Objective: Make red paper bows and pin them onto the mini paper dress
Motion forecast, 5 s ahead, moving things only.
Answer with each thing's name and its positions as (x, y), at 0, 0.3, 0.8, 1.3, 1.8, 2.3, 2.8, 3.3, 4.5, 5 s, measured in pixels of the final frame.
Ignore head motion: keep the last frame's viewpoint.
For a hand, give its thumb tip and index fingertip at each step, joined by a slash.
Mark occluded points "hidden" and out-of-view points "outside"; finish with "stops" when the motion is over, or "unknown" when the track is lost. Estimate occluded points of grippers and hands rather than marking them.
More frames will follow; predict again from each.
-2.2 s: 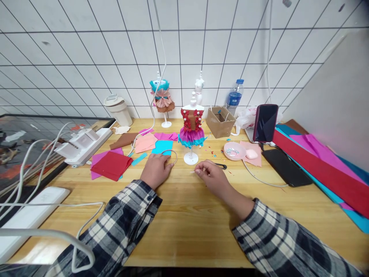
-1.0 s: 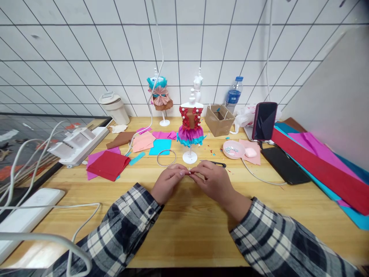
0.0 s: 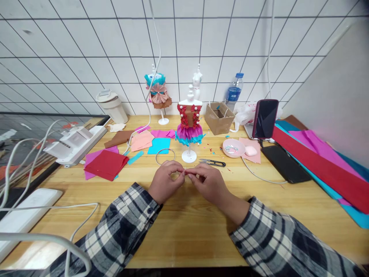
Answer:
left hand: (184, 173)/(186, 175) (185, 173)/(188, 175) (187, 174)/(189, 176) (184, 173)/(187, 176) (188, 174)/(189, 177) (188, 175)/(189, 177) (185, 174)/(186, 178) (186, 175)/(188, 178) (189, 181)/(195, 182) (189, 178)/(195, 179)
right hand: (190, 176)/(185, 173) (190, 175)/(186, 173) (190, 175)/(187, 172) (190, 176)/(185, 174) (192, 174)/(188, 173) (192, 174)/(188, 172) (189, 176)/(185, 175) (190, 176)/(187, 175) (230, 106)/(230, 105) (237, 118)/(238, 119)

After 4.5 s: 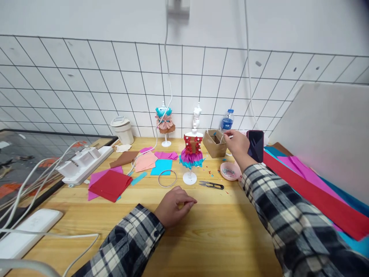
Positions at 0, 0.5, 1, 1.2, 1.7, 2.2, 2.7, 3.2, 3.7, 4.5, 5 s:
white pearl bead: hidden hidden hidden hidden (219, 167) (193, 198) (194, 202) (193, 201) (196, 195) stops
left hand: (192, 203)/(197, 204) (192, 200)/(197, 201) (193, 198)/(197, 200) (193, 199)/(197, 200) (193, 198)/(196, 201) (192, 199)/(195, 204) (195, 205)/(193, 210) (194, 202)/(194, 207) (195, 200)/(199, 198) (195, 199)/(198, 194) (195, 199)/(198, 200)
right hand: (226, 135)/(226, 134) (232, 145)/(233, 145) (236, 174)/(235, 171) (235, 173)/(235, 171) (221, 170)/(220, 171) (196, 198)/(195, 198) (192, 207)/(193, 199) (192, 204)/(194, 202) (198, 195)/(197, 195) (198, 194)/(195, 193) (197, 195)/(194, 190)

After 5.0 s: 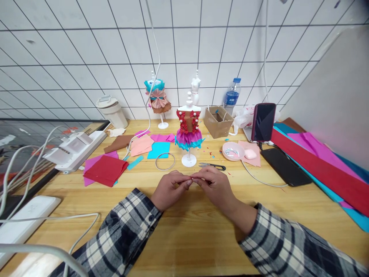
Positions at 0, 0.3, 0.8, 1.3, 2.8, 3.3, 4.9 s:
white pearl bead: (191, 178) (193, 177) (193, 178) (193, 180) (195, 136) (195, 136) (197, 144)
left hand: (192, 182)/(196, 183) (192, 183)/(197, 179) (192, 184)/(197, 181) (192, 183)/(193, 184) (191, 155)/(191, 157) stops
right hand: (195, 179)/(191, 173) (196, 177)/(194, 177) (196, 180)/(195, 179) (195, 182)/(194, 181) (198, 135)/(198, 135) (198, 134)/(198, 137) (202, 129)/(203, 132)

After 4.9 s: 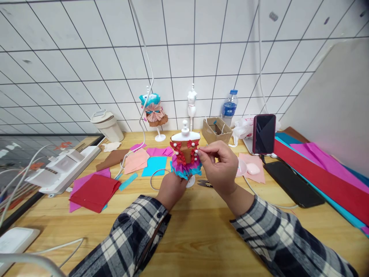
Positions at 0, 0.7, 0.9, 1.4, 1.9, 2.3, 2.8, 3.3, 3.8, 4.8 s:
thin roll of double-sided tape: (160, 179) (160, 179) (160, 179) (160, 181) (184, 206) (188, 212) (183, 200) (183, 201) (180, 201) (178, 204)
white pearl bead: (195, 159) (193, 153) (193, 152) (192, 148) hidden hidden hidden hidden hidden hidden
left hand: (189, 174)/(188, 175) (190, 173)/(185, 182) (190, 175)/(186, 179) (163, 191)/(163, 184) (184, 205)/(181, 208) (187, 219)/(191, 221) (185, 219)/(193, 209) (187, 220)/(193, 212) (185, 218)/(190, 215) (184, 207)/(187, 210)
right hand: (199, 151)/(201, 154) (215, 148)/(216, 150) (224, 151)/(224, 151) (234, 162)/(234, 162) (200, 204)/(191, 193) (202, 202)/(194, 196) (198, 208)/(196, 200) (194, 213)/(197, 211) (192, 213)/(194, 206) (195, 208)/(195, 211)

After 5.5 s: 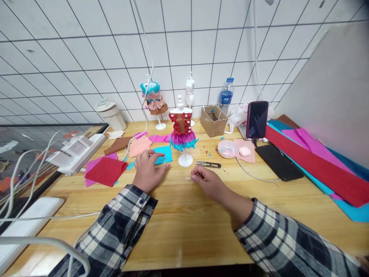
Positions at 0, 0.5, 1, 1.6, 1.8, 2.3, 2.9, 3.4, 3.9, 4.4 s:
small piece of white tape: (189, 178) (189, 181) (188, 171) (190, 174) (189, 174) (185, 176) (185, 175) (187, 175) (188, 170) (188, 170)
left hand: (169, 165)/(166, 158) (191, 183)/(190, 186) (180, 170)/(192, 171) (190, 178)/(193, 178) (188, 177)/(189, 179) (185, 177)/(188, 179) (185, 177)/(190, 178) (187, 176)/(194, 176) (189, 176)/(193, 175) (190, 173)/(192, 174)
right hand: (193, 178)/(193, 180) (192, 181)/(192, 184) (194, 178)/(190, 174) (192, 174)/(191, 176) (191, 176)/(188, 176) (190, 179)/(185, 177) (191, 179)/(186, 175) (191, 175)/(188, 174) stops

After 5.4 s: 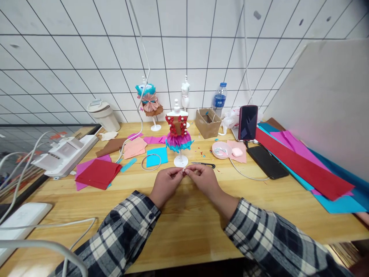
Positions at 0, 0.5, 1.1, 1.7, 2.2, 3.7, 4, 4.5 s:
left hand: (184, 172)/(188, 173) (184, 174)/(188, 178) (183, 176)/(187, 176) (188, 184)/(193, 184) (187, 183)/(192, 183) (187, 179)/(191, 178) stops
right hand: (186, 172)/(184, 173) (187, 173)/(186, 172) (189, 169)/(191, 171) (214, 112)/(215, 110) (227, 122)/(224, 117) (224, 150)/(228, 146) stops

